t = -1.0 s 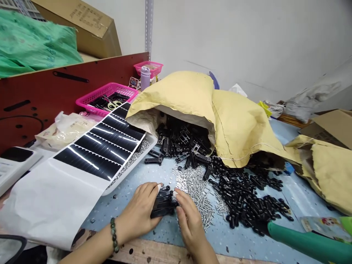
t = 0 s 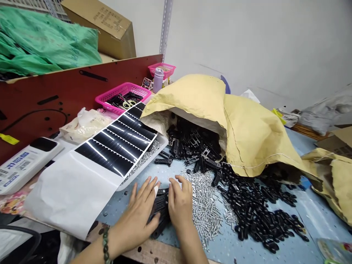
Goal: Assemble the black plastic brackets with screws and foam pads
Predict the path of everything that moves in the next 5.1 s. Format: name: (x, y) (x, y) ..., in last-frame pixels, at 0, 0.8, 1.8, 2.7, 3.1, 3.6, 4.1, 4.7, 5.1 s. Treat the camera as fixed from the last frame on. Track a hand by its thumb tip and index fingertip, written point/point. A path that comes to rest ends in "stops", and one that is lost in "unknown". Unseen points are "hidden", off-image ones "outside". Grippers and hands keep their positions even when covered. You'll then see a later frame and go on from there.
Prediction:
stack of black plastic brackets: (161, 210) (160, 202) stops
left hand: (156, 209)/(164, 184) (147, 233)/(162, 221) (146, 246)/(163, 228) (147, 253)/(163, 225) (147, 253)/(162, 226) (149, 256)/(162, 225) (145, 249)/(161, 221) (145, 238)/(159, 223) (153, 235)/(162, 219)
right hand: (172, 186)/(167, 183) (174, 212)/(173, 216) (169, 211)/(170, 217) (170, 212)/(171, 216) (170, 213)/(170, 217) (170, 211)/(169, 215) (162, 228)/(162, 217) (169, 204)/(167, 210) (169, 204)/(168, 204)

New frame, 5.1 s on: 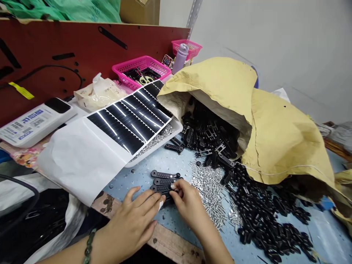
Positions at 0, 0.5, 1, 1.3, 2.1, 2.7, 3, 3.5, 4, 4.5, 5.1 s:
white sheet of black foam pads: (109, 134) (109, 134) (79, 135) (100, 123) (93, 139) stops
bunch of black foam pad strips: hidden hidden hidden (119, 147) (132, 177) (148, 206) (149, 207) (152, 204) (152, 185) hidden hidden
right hand: (173, 190)/(172, 190) (141, 172)/(137, 162) (109, 173)/(98, 164) (116, 149)/(116, 141) (130, 196)/(136, 188) (176, 180)/(177, 191) (169, 180)/(171, 191) (166, 179)/(171, 190) (166, 190)/(164, 185) (170, 175)/(168, 180) (170, 180)/(173, 170)

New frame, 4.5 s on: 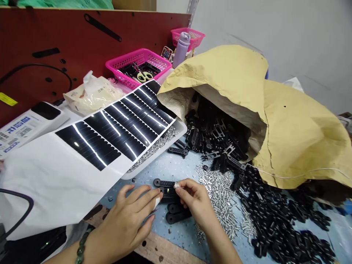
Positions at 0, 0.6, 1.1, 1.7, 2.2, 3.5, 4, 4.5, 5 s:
black plastic bracket: hidden hidden hidden hidden hidden hidden hidden (176, 167) (174, 177)
left hand: (148, 211)/(167, 197) (156, 210)/(167, 198) (152, 197)/(159, 174) (148, 199)/(164, 185) (147, 200)/(164, 186) (169, 216)/(179, 189) unknown
right hand: (175, 186)/(173, 190) (176, 189)/(178, 178) (175, 190)/(175, 195) (172, 176)/(173, 185) (172, 177)/(172, 185) (176, 223)/(177, 197) (193, 196)/(192, 181) (182, 172)/(177, 167) (252, 194)/(247, 189)

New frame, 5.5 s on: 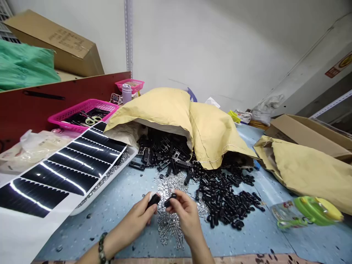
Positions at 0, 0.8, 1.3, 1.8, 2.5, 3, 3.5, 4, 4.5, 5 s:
black plastic bracket: (153, 202) (120, 220) (137, 205) (157, 187) (115, 207) (112, 205) (133, 206) (130, 214) (130, 210) (130, 210)
black plastic bracket: hidden hidden hidden hidden hidden hidden hidden hidden (135, 176) (138, 187)
small black bracket end piece: (169, 201) (138, 199) (149, 188) (141, 190) (130, 192) (132, 192) (137, 204) (142, 216) stops
left hand: (159, 204)/(160, 205) (135, 209)/(131, 217) (145, 197)/(145, 199) (162, 185)/(163, 181) (127, 200)/(131, 198) (125, 198)/(128, 199) (135, 203)/(138, 206) (133, 214)/(138, 211) (137, 172)/(140, 175) (143, 187)/(143, 185)
right hand: (172, 197)/(171, 191) (165, 212)/(162, 206) (171, 189)/(170, 184) (160, 189)/(158, 183) (157, 198)/(151, 195) (137, 205)/(137, 204) (145, 206)/(141, 203) (151, 181)/(152, 180) (152, 185)/(152, 180) (195, 177)/(193, 173)

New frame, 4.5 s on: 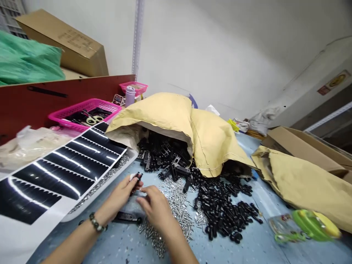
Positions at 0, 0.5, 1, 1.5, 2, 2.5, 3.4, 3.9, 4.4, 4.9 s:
black plastic bracket: (136, 180) (138, 192) (148, 188) (144, 190) (134, 180) (148, 194) (142, 194) (140, 200) (138, 206) (138, 206)
black plastic bracket: hidden hidden hidden hidden hidden hidden hidden (163, 181) (173, 181) (162, 185)
small black bracket end piece: hidden (196, 183) (157, 189) (157, 189) (145, 174) hidden hidden hidden hidden hidden
small black bracket end piece: hidden hidden hidden hidden hidden hidden hidden hidden (195, 182) (179, 178)
left hand: (138, 176)/(140, 180) (143, 192)/(142, 190) (152, 189)/(150, 193) (153, 191)/(145, 196) (139, 179)/(137, 186) (149, 193)/(151, 196) (143, 193)/(144, 197) (161, 190)/(164, 175) (174, 177)/(177, 177) (170, 176)/(173, 181)
right hand: (152, 191)/(151, 185) (196, 184)/(194, 180) (156, 190)/(153, 185) (155, 190)/(152, 188) (152, 192)/(150, 193) (157, 196)/(153, 193) (151, 197)/(148, 196) (167, 181)/(165, 179) (194, 184)/(192, 179) (181, 177)/(182, 175)

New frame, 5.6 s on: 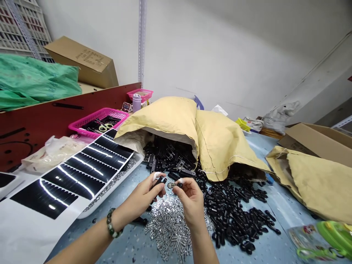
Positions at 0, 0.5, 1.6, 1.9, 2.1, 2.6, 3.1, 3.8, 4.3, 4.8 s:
black plastic bracket: (158, 184) (154, 187) (149, 196) (150, 198) (147, 198) (137, 200) (137, 205) (137, 214) stops
black plastic bracket: hidden hidden hidden hidden hidden hidden (166, 197) (163, 186) (155, 185) (143, 183)
small black bracket end piece: (175, 185) (168, 186) hidden hidden hidden hidden hidden hidden hidden (144, 217)
small black bracket end piece: hidden hidden hidden hidden hidden hidden hidden (193, 175) (168, 182) (154, 179)
left hand: (166, 184)/(167, 179) (164, 190)/(160, 193) (152, 196)/(156, 197) (152, 196)/(155, 198) (150, 195)/(153, 198) (143, 201)/(146, 204) (167, 203)/(174, 194) (167, 182)/(169, 180) (162, 188)/(160, 187) (150, 184)/(143, 188)
right hand: (174, 185)/(178, 183) (166, 188)/(170, 186) (161, 204)/(156, 199) (160, 204)/(155, 199) (157, 204)/(153, 199) (168, 198)/(159, 192) (173, 201)/(166, 193) (192, 177)/(192, 172) (167, 183)/(169, 180) (160, 185)/(158, 183)

